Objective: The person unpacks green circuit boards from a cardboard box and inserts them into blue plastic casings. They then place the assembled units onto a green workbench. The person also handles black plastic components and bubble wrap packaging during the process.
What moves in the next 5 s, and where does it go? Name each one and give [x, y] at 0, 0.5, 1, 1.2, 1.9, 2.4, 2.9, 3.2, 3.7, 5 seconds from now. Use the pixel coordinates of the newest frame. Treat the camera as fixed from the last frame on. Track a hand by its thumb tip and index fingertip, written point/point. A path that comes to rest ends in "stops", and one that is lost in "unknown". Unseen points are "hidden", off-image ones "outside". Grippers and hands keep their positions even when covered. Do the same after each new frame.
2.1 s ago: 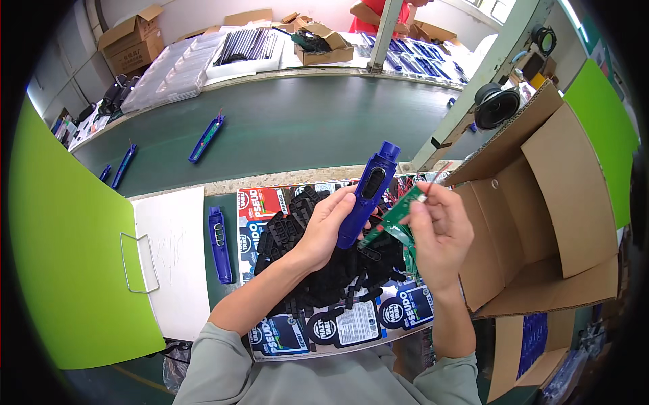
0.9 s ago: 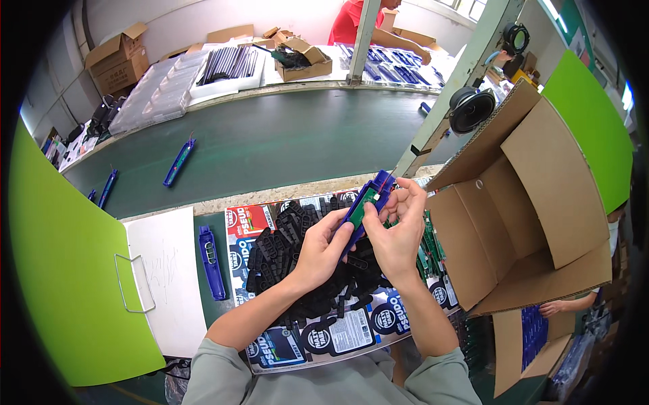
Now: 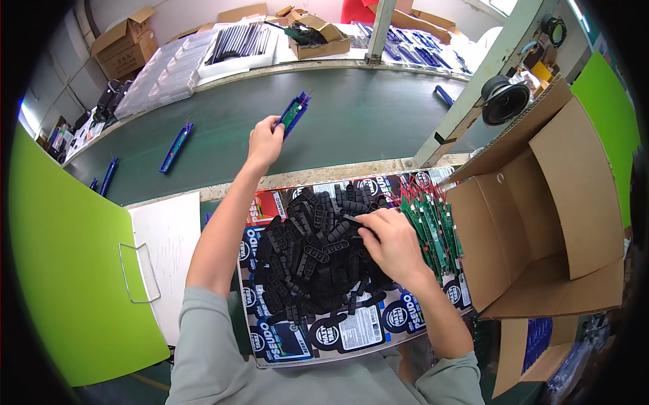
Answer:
blue plastic casing: [291, 115] [268, 120] [241, 141] stops
blue plastic casing: [207, 220] [212, 238] [217, 254] [211, 251] [380, 204] [373, 204] [384, 214] [383, 212] [378, 216] [370, 207]
green circuit board with red wires: [291, 114] [270, 118] [245, 137] stops
black oval plastic insert: hidden [343, 229] [356, 222] [353, 223] [404, 209] [379, 202] [376, 207] [374, 209] [371, 214] [371, 205]
left hand: [281, 124]/[282, 121] [266, 128]/[258, 121] [216, 238]/[203, 226] [208, 245]/[203, 230] [366, 223]/[373, 197] [365, 219]/[365, 208] [371, 225]/[368, 215] [366, 219]/[363, 215] [363, 220]/[368, 218] [363, 213]/[368, 203]
right hand: [364, 232]/[362, 220] [356, 232]/[352, 222] [364, 227]/[365, 214] [363, 229]/[360, 224] [416, 210]/[418, 198] [382, 207]/[393, 189] [382, 212]/[400, 188] [380, 208]/[396, 196] [395, 222]/[403, 204] [452, 233]/[469, 217]

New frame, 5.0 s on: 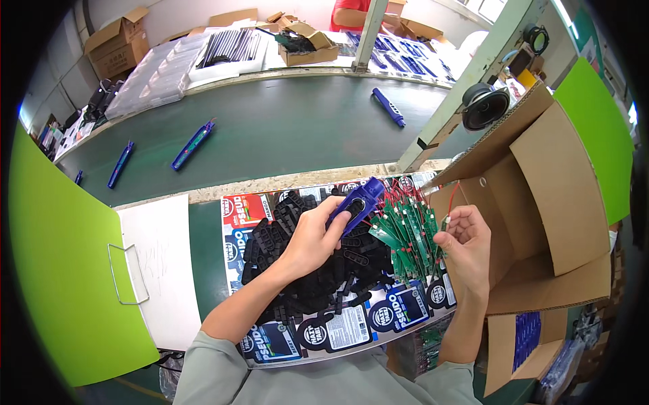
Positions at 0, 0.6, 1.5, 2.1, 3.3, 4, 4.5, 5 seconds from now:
blue plastic casing: [354, 209] [341, 206] [343, 208] [357, 211] [259, 137] [269, 122] stops
green circuit board with red wires: [443, 236] [364, 229] [346, 217] [360, 203] [259, 130] [271, 120] stops
black oval plastic insert: [355, 208] [353, 193] [355, 193] hidden hidden hidden hidden hidden
left hand: [348, 215]/[352, 205] [339, 200]/[350, 185] [341, 202]/[355, 187] [353, 221]/[360, 194] [254, 148]/[251, 135] [297, 151]/[304, 139] [354, 197]/[364, 187] [340, 144]/[353, 138]
right hand: [434, 233]/[450, 217] [383, 218]/[384, 189] [365, 210]/[367, 192] [363, 202]/[387, 176] [344, 248]/[345, 241] [342, 250]/[345, 242] [341, 249]/[343, 241] [343, 254]/[344, 244]

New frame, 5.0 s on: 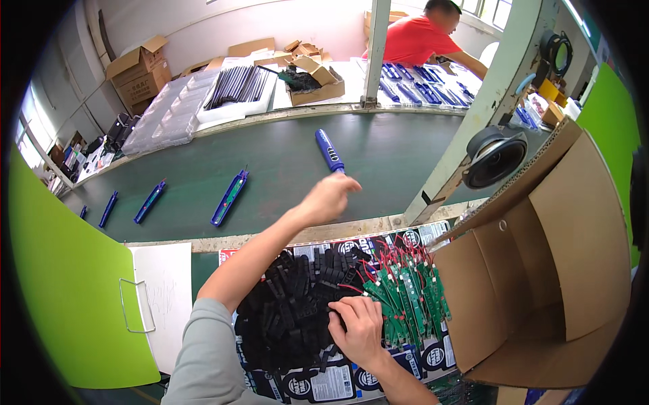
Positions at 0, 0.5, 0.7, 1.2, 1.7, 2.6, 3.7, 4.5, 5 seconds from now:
blue plastic casing: [330, 152] [315, 158] [310, 168] [235, 352] [276, 358] [328, 356] [327, 324] [316, 327] [320, 324]
green circuit board with red wires: hidden hidden hidden hidden hidden hidden [449, 298] [336, 323] [333, 322]
black oval plastic insert: hidden hidden hidden [359, 287] [359, 286] hidden [344, 294] stops
left hand: [341, 194]/[355, 187] [315, 170]/[320, 164] [309, 175]/[311, 158] [274, 262]/[290, 241] [323, 290]/[342, 269] [329, 310]/[337, 295] [337, 305]/[344, 288] [330, 298]/[350, 286] [330, 299]/[350, 286]
right hand: [333, 315]/[333, 306] [334, 314]/[336, 300] [339, 310]/[340, 299] [365, 298]/[368, 287] [370, 297]/[372, 290] [346, 301]/[367, 277] [450, 300]/[463, 278] [356, 313]/[366, 298] [348, 315]/[355, 301]

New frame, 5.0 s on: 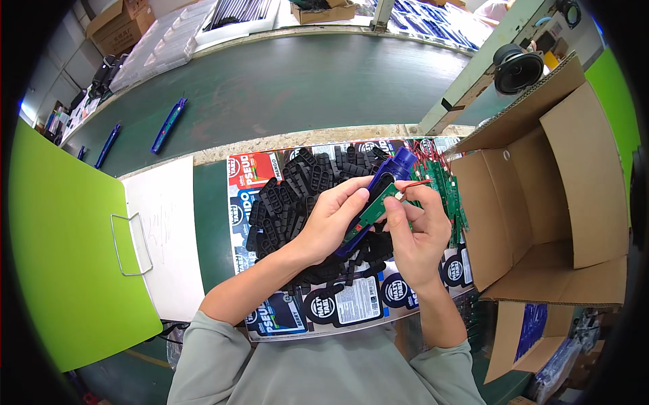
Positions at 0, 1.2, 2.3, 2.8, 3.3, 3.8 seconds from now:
blue plastic casing: [375, 200] [384, 203] [286, 93] [300, 82] [262, 100] [262, 100]
green circuit board with red wires: [373, 212] [388, 193] [287, 85] [300, 79] [263, 96] [263, 96]
left hand: [365, 189]/[382, 180] [375, 214]/[383, 185] [284, 102]/[285, 83] [292, 93]/[290, 83] [259, 148]/[258, 134] [286, 229]/[267, 198]
right hand: [388, 204]/[397, 187] [385, 192]/[415, 162] [377, 225]/[380, 217] [369, 235]/[374, 229] [366, 232]/[372, 218] [371, 218]/[375, 202]

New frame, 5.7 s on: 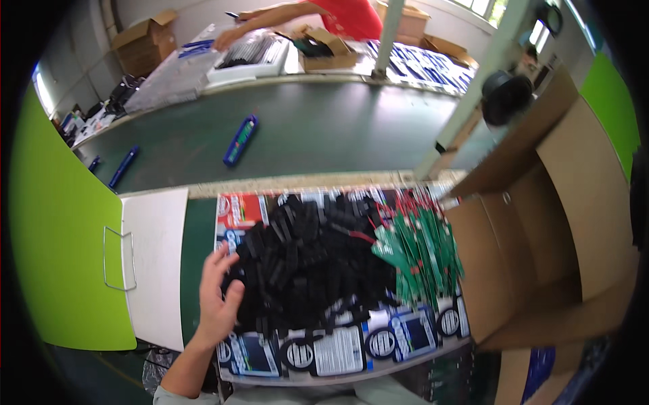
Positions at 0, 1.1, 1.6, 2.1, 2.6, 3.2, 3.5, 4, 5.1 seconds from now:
right hand: [312, 329]/[316, 323] [358, 318]/[362, 309] [362, 337]/[366, 325] [344, 354]/[346, 342] [346, 356]/[351, 345] [427, 306]/[444, 291] [400, 286]/[426, 253] [399, 293]/[417, 248] [415, 278]/[430, 244]

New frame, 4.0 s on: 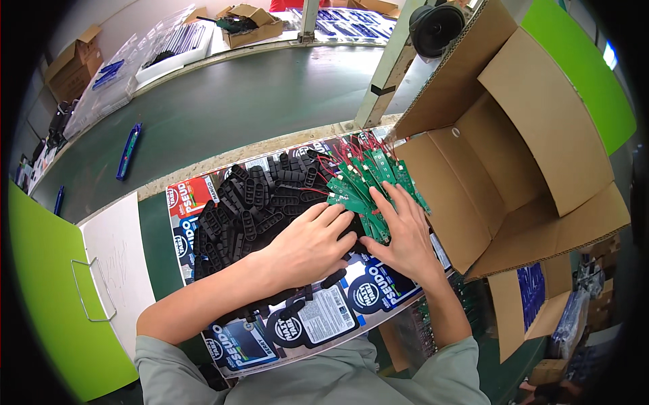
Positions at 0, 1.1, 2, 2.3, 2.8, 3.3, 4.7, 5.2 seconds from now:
left hand: [342, 267]/[352, 234] [360, 257]/[361, 223] [360, 256]/[357, 229] [369, 253]/[365, 238] [361, 250]/[360, 236] [338, 261]/[340, 244] [318, 171]/[320, 162] [318, 163]/[323, 153]
right hand: [369, 239]/[376, 188] [381, 221]/[388, 182] [378, 226]/[388, 183] [381, 223]/[389, 183] [382, 232]/[390, 200] [355, 264]/[357, 247] [324, 256]/[337, 217] [323, 230]/[337, 198]

